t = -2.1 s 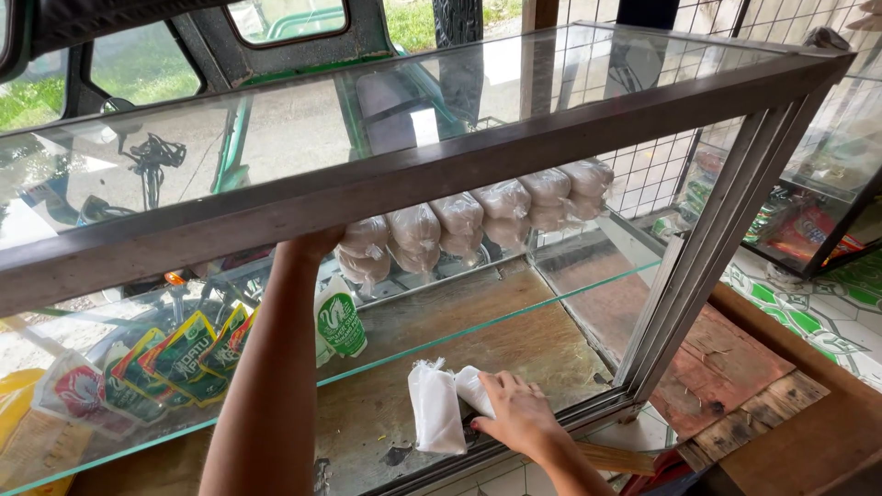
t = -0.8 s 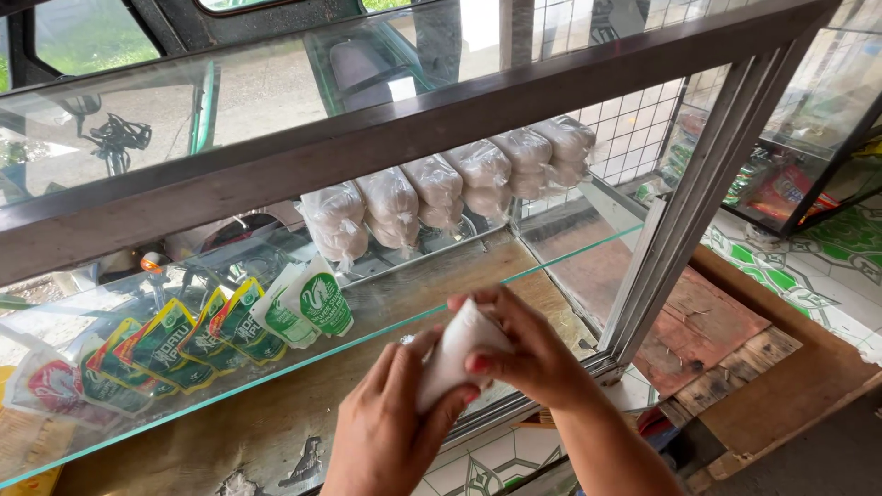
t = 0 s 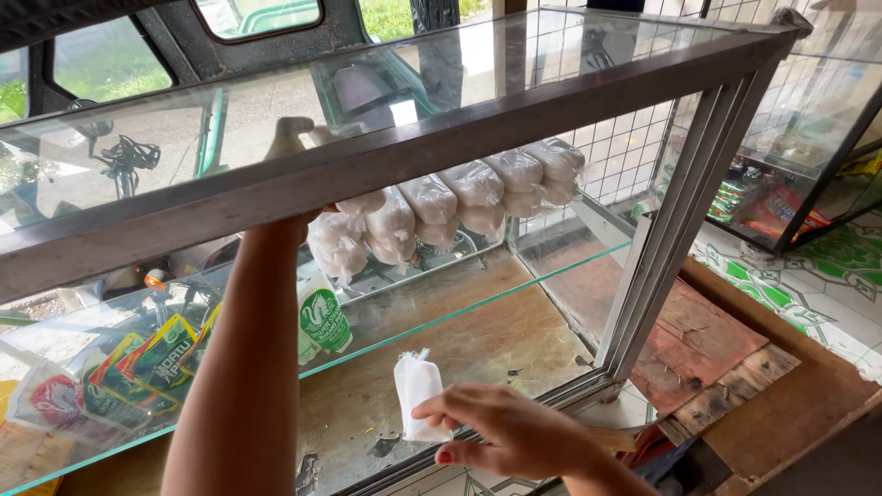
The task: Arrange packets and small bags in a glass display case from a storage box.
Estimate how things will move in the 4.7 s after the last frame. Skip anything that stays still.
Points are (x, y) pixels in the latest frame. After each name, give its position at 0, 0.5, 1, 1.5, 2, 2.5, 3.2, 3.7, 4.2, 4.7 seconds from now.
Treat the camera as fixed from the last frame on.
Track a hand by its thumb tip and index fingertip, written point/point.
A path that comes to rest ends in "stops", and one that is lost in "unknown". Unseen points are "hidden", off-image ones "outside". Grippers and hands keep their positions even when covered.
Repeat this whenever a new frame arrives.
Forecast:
small white tied plastic bag: (350, 186) (349, 207) (353, 208) (347, 211) (341, 215) stops
small white tied plastic bag: (422, 398) (422, 398) (422, 398) (413, 392) (439, 410) (434, 398) (440, 228) (396, 189) (392, 188) (401, 193)
left hand: (339, 153)/(317, 123) (306, 135)/(308, 138) (332, 174)/(325, 167) (375, 198)/(363, 186) (439, 435)/(435, 380) (449, 395)/(418, 363) (373, 335)/(334, 281) (312, 488)/(306, 463) (389, 442)/(391, 428) (423, 405)/(394, 398)
right hand: (438, 458)/(416, 414) (419, 466)/(400, 416) (415, 465)/(406, 415) (424, 426)/(421, 411) (447, 399)/(440, 385) (442, 457)/(451, 403) (450, 223)/(456, 175) (396, 151)/(399, 152) (380, 157)/(393, 155) (407, 486)/(382, 419)

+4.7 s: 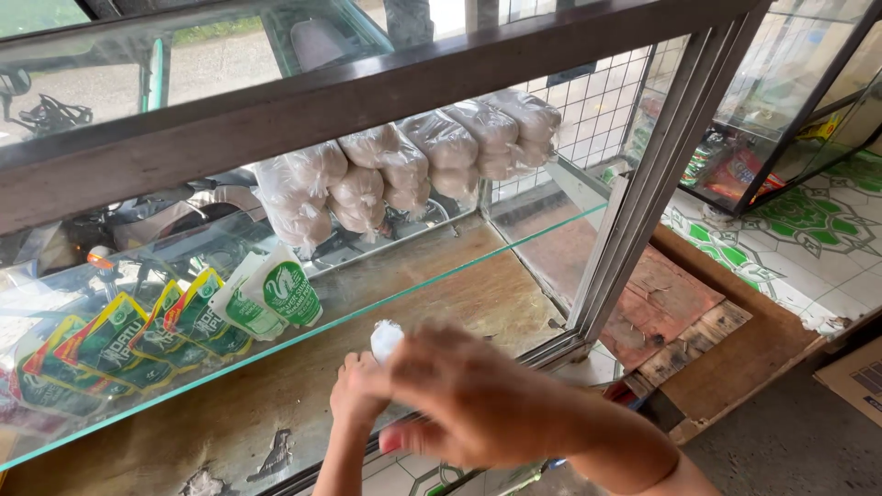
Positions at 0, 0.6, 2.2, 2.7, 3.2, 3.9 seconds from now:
small white tied plastic bag: (387, 347) (421, 371) (430, 132) (425, 137) (423, 135) hidden
left hand: (400, 370)/(370, 365) (431, 393)/(407, 347) unknown
right hand: (386, 447)/(358, 382) (434, 414)/(411, 343) (431, 100)/(430, 80) (434, 89)/(434, 76) (412, 102)/(417, 99) (451, 468)/(406, 467)

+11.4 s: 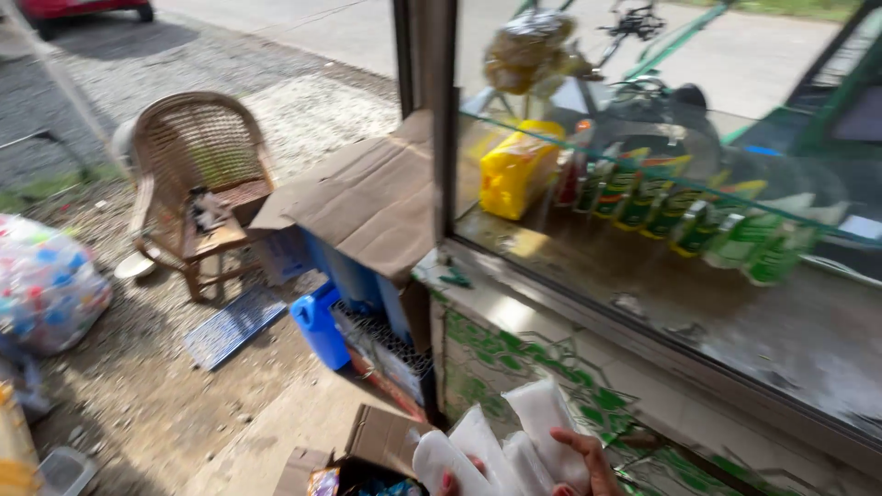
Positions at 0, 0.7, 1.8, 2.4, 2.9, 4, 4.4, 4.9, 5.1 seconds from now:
small white tied plastic bag: hidden (839, 446) outside outside outside outside outside outside outside
small white tied plastic bag: (526, 466) outside hidden outside outside outside outside outside outside
small white tied plastic bag: (549, 427) outside outside stops
right hand: (559, 479)/(556, 435) outside outside outside outside outside outside outside outside

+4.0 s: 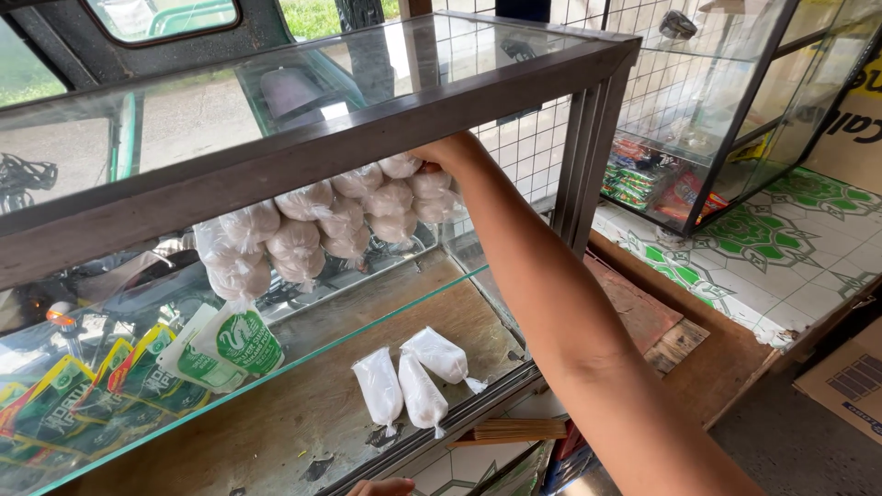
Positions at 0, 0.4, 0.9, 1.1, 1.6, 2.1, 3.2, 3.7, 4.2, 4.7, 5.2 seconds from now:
small white tied plastic bag: (422, 393) (422, 393) (422, 393) (417, 391) (416, 412) (412, 440) (448, 261) (452, 143) (450, 144) (451, 152) (451, 152)
right hand: (394, 128)/(402, 138) (399, 129)/(403, 129) (423, 403)/(424, 366) (403, 412)/(411, 353) (423, 429)/(409, 376) (419, 472)/(412, 429) (465, 307)/(463, 240) (434, 122)/(436, 111) (434, 141)/(440, 124) (466, 447)/(439, 409) (450, 431)/(436, 408)

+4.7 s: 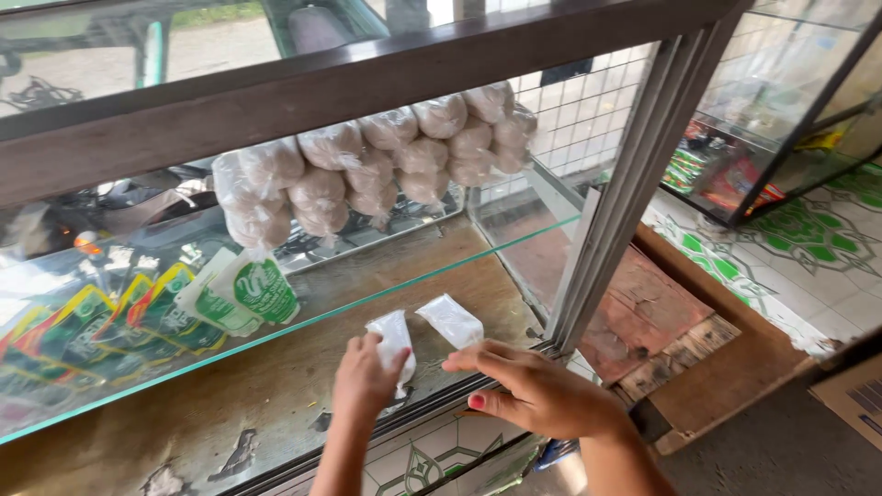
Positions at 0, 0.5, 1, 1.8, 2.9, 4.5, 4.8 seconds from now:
small white tied plastic bag: (393, 346) (401, 344) (413, 398) (401, 350) (254, 105) hidden hidden
small white tied plastic bag: (452, 321) (452, 321) (452, 321) (452, 321) (446, 329) (456, 354) (443, 306)
left hand: (406, 349)/(377, 338) (395, 351)/(386, 335) (419, 393)/(413, 361) (417, 382)/(361, 312) (260, 95)/(236, 86) (462, 352)/(430, 303) (457, 311)/(404, 251)
right hand: (472, 404)/(449, 366) (456, 388)/(444, 365) (440, 369)/(444, 335) (434, 395)/(420, 352) (462, 366)/(460, 331) (484, 421)/(460, 349) (464, 355)/(470, 264)

